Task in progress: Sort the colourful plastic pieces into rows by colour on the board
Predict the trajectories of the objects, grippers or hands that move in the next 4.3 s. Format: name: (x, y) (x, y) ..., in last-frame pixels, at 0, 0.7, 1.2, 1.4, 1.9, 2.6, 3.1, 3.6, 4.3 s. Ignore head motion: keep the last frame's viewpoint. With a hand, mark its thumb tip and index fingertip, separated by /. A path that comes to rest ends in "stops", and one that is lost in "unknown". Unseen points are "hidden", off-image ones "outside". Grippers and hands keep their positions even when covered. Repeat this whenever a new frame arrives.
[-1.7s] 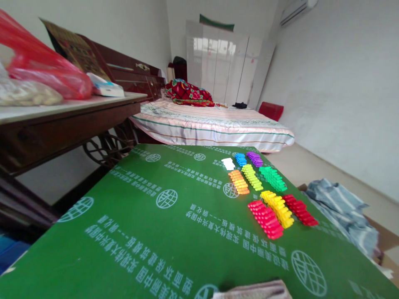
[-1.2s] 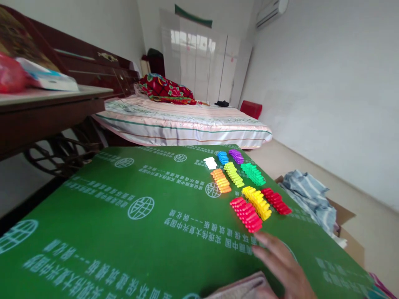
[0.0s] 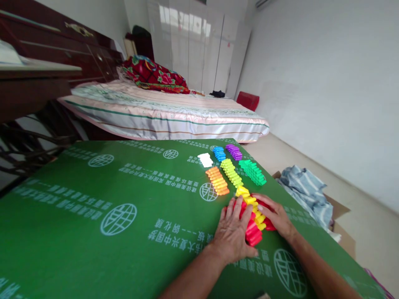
bright red plastic pieces: (251, 228) (196, 241) (147, 232) (130, 239) (131, 223) (134, 218) (133, 223) (137, 221) (124, 221)
dark red plastic pieces: (267, 218) (218, 226) (174, 233) (161, 229) (157, 230) (157, 230) (157, 230) (157, 230) hidden
yellow plastic pieces: (252, 208) (208, 228) (164, 236) (150, 242) (134, 248) (133, 235) stops
green plastic pieces: (252, 172) (252, 172) (252, 172) (252, 172) (252, 172) (249, 173) (233, 186) (205, 216) hidden
orange plastic pieces: (217, 181) (217, 181) (217, 181) (217, 181) (217, 181) (217, 181) (209, 185) (183, 225) hidden
lime green plastic pieces: (231, 173) (231, 173) (231, 173) (231, 173) (231, 173) (231, 173) (218, 181) (191, 205) hidden
left hand: (253, 260)/(250, 206) (185, 253)/(193, 216) (146, 222)/(139, 205) (141, 212)/(133, 200) (145, 207)/(143, 197) (152, 197)/(153, 193) (166, 187)/(167, 180) (167, 183)/(168, 177) (153, 182)/(157, 180)
right hand: (258, 206)/(252, 197) (207, 221)/(204, 210) (159, 229)/(158, 216) (143, 241)/(143, 227) (191, 206)/(190, 195) (246, 160)/(243, 161) (227, 171)/(223, 171) (194, 190)/(191, 188) unknown

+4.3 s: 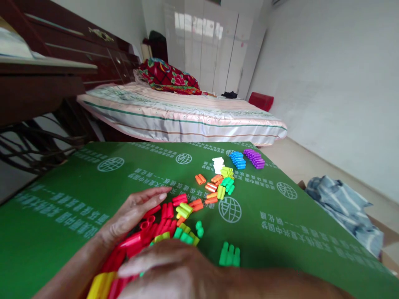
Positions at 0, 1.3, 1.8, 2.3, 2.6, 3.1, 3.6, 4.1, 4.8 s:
bright red plastic pieces: (131, 248) (147, 232) (147, 232) (147, 232) (147, 232) (147, 232) hidden hidden hidden
green plastic pieces: hidden (239, 250) (239, 250) (239, 250) (239, 250) (239, 250) (239, 250) (239, 250) outside
lime green plastic pieces: hidden (218, 244) (218, 244) (218, 244) (218, 244) (218, 244) (218, 244) (232, 284) outside
white plastic pieces: (218, 164) (218, 164) (218, 164) (218, 164) (218, 164) (218, 164) (192, 247) (199, 270) (198, 279)
blue plastic pieces: (238, 159) (238, 159) (238, 159) (239, 160) (228, 168) (205, 200) (191, 226) (171, 258) outside
purple plastic pieces: (254, 158) (254, 158) (254, 158) (251, 161) (243, 166) (221, 194) (215, 217) (207, 238) (205, 290)
left hand: (168, 194)/(171, 189) (179, 184)/(179, 179) (188, 182)/(183, 178) (188, 177)/(184, 177) (208, 164)/(203, 160) (215, 171)/(212, 179) (199, 203)/(195, 200) (180, 228)/(179, 226) (127, 293)/(141, 260)

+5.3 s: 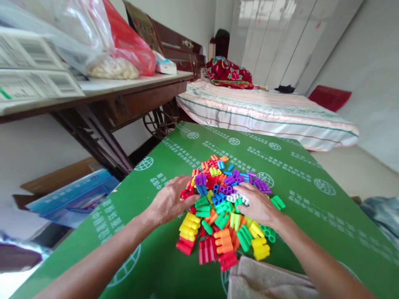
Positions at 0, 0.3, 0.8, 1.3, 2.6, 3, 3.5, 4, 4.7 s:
yellow plastic pieces: (190, 226) (191, 224) (225, 201) (234, 213) hidden hidden hidden hidden hidden
green plastic pieces: (223, 218) (223, 217) (234, 217) (245, 233) (238, 214) (231, 210) hidden hidden hidden
orange plastic pieces: (224, 241) (224, 241) (224, 241) (224, 241) (224, 241) (224, 241) (236, 234) (239, 236) (239, 236)
lime green plastic pieces: (242, 222) (242, 222) (242, 222) (242, 222) (254, 211) (250, 206) hidden hidden hidden
white plastic pieces: (237, 199) (228, 188) (225, 182) (224, 181) (220, 201) (217, 200) (214, 193) stops
blue plastic pieces: (219, 193) (216, 191) (211, 185) (211, 185) (211, 185) (211, 185) hidden hidden hidden
purple plastic pieces: (246, 180) (246, 180) (246, 180) (246, 180) (246, 180) (246, 180) (246, 180) (246, 180) (242, 169)
left hand: (199, 196)/(194, 179) (189, 238)/(187, 210) (219, 210)/(227, 191) (224, 216)/(240, 199) (217, 224)/(221, 204) (212, 263)/(219, 219) (227, 249)/(232, 218) (208, 167)/(203, 167) (223, 169)/(214, 170)
right hand: (240, 206)/(233, 187) (229, 189)/(222, 183) (227, 184)/(223, 177) (230, 184)/(226, 179) (265, 215)/(261, 195) (262, 236)/(258, 205) (233, 198)/(229, 178) (213, 187)/(210, 165) (244, 162)/(244, 163)

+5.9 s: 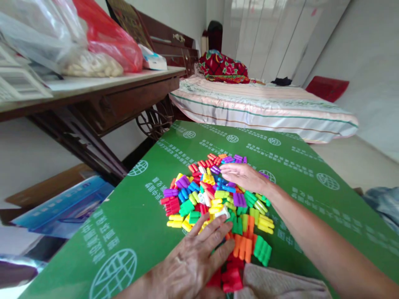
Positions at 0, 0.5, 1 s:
orange plastic pieces: (243, 247) (243, 247) (242, 238)
white plastic pieces: (218, 213) (222, 201) hidden
left hand: (223, 296)/(238, 245) (219, 247)/(227, 225) (222, 210)/(224, 194)
right hand: (223, 178)/(217, 171) (260, 255)/(252, 201) (241, 206)/(240, 186)

